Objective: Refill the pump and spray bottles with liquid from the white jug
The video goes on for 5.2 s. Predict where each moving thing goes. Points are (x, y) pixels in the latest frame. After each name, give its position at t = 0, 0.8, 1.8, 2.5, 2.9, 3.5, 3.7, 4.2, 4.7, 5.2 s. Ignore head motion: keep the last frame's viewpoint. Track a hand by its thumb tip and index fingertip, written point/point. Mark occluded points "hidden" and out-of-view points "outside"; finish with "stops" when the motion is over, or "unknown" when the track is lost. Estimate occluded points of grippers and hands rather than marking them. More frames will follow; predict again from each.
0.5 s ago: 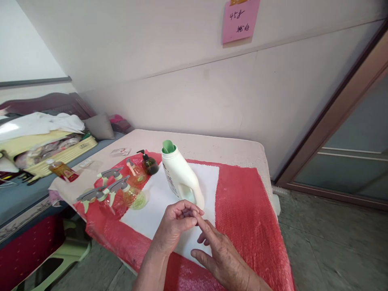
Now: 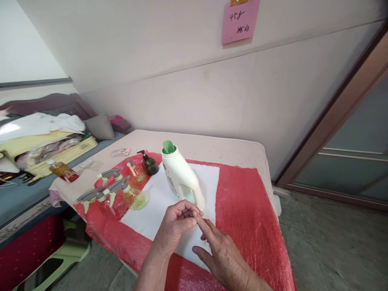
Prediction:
left hand: (198, 219)/(199, 214) (199, 217)/(201, 213) (197, 212)/(199, 205) (201, 213)/(203, 207) stops
right hand: (199, 248)/(195, 211) (202, 241)/(194, 214) (227, 243)/(231, 228) (234, 241)/(238, 229) (228, 222)/(235, 231) (231, 212)/(240, 235) (233, 214)/(241, 236) (237, 233)/(243, 242) (222, 229)/(219, 228) (206, 235)/(201, 209)

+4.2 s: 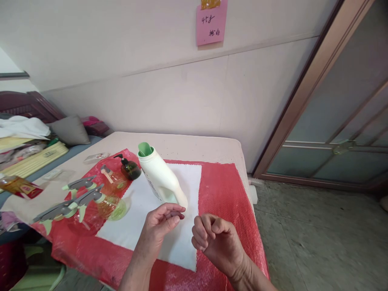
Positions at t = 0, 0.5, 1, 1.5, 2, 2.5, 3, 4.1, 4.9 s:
left hand: (180, 215)/(182, 208) (177, 213)/(179, 207) (179, 222)/(179, 210) (177, 219)/(179, 215) (176, 214)/(178, 216) (176, 213)/(178, 216) (176, 215)/(178, 216) (177, 217)/(179, 218) (178, 213)/(180, 215)
right hand: (212, 229)/(218, 237) (199, 228)/(196, 227) (186, 235)/(179, 211) (196, 229)/(178, 212) (194, 232)/(178, 213) (187, 236)/(177, 212) (187, 237)/(177, 212) (191, 233)/(177, 217) (188, 232)/(179, 213)

